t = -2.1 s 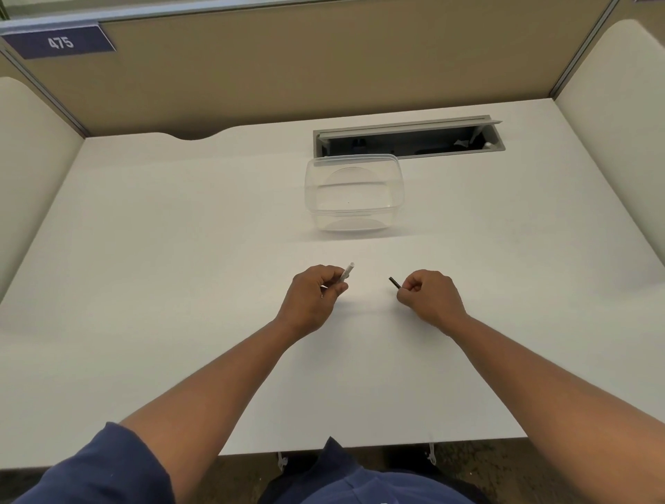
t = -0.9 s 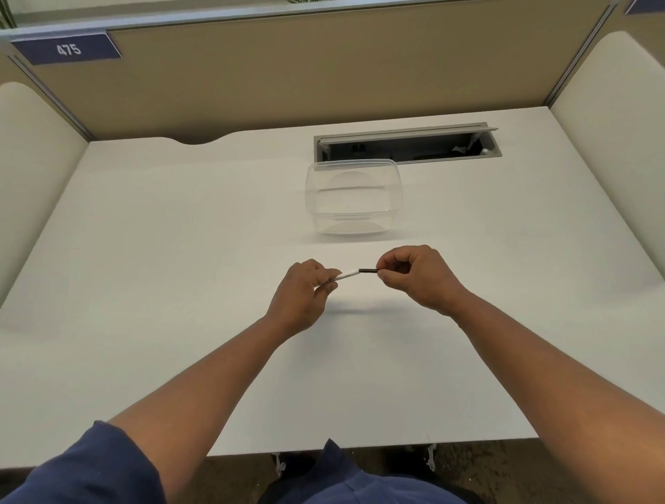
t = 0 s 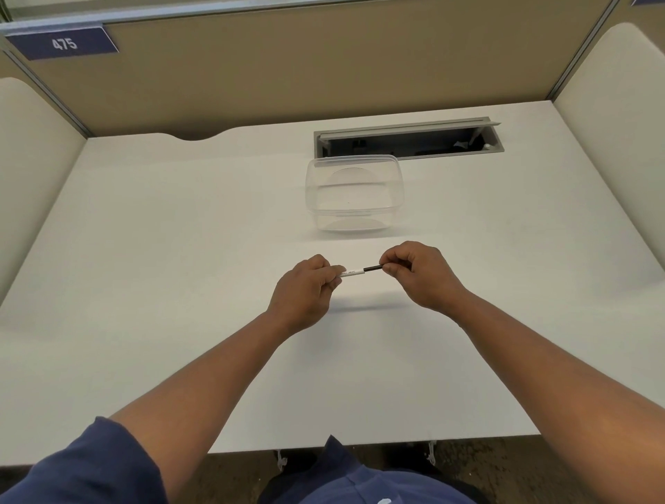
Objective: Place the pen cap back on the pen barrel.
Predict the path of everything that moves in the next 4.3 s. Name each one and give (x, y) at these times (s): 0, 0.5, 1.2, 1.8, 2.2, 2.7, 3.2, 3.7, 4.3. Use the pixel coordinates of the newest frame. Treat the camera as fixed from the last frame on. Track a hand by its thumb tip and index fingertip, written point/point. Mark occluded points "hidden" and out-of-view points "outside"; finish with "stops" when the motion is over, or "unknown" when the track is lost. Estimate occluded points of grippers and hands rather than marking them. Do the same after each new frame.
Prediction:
white pen barrel: (344, 274) (344, 272) (347, 275) (355, 281) (353, 278) (358, 280) stops
left hand: (334, 276)/(344, 269) (335, 274)/(344, 269) (341, 276)/(348, 275) (345, 280)/(350, 285) (344, 277)/(346, 285) (348, 277)/(345, 289) (349, 281)/(342, 293) (346, 278)/(344, 291) (351, 277)/(350, 297)
right hand: (390, 266)/(383, 268) (390, 266)/(385, 271) (385, 270)/(378, 272) (381, 274)/(377, 286) (383, 280)/(377, 276) (380, 279)/(377, 281) (383, 281)/(381, 295) (375, 282)/(371, 289) (381, 279)/(377, 279)

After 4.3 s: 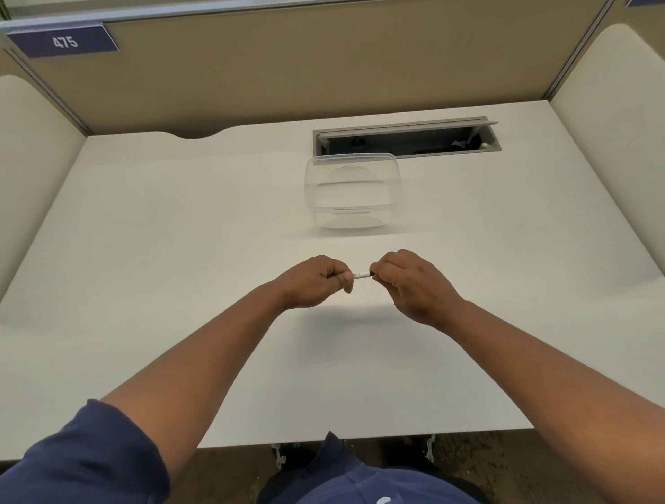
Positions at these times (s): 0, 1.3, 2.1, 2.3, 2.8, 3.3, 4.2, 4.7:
left hand: (350, 273)/(349, 292) (351, 277)/(344, 298) (350, 274)/(343, 295) (350, 281)/(342, 299) (346, 290)/(335, 299) (356, 278)/(347, 300) (357, 282)/(346, 291) (322, 275)/(331, 269)
right hand: (379, 274)/(376, 274) (377, 275)/(378, 278) (377, 274)/(376, 287) (376, 274)/(378, 281) (378, 294)/(378, 301) (381, 276)/(380, 288) (377, 283)/(374, 290) (399, 273)/(394, 274)

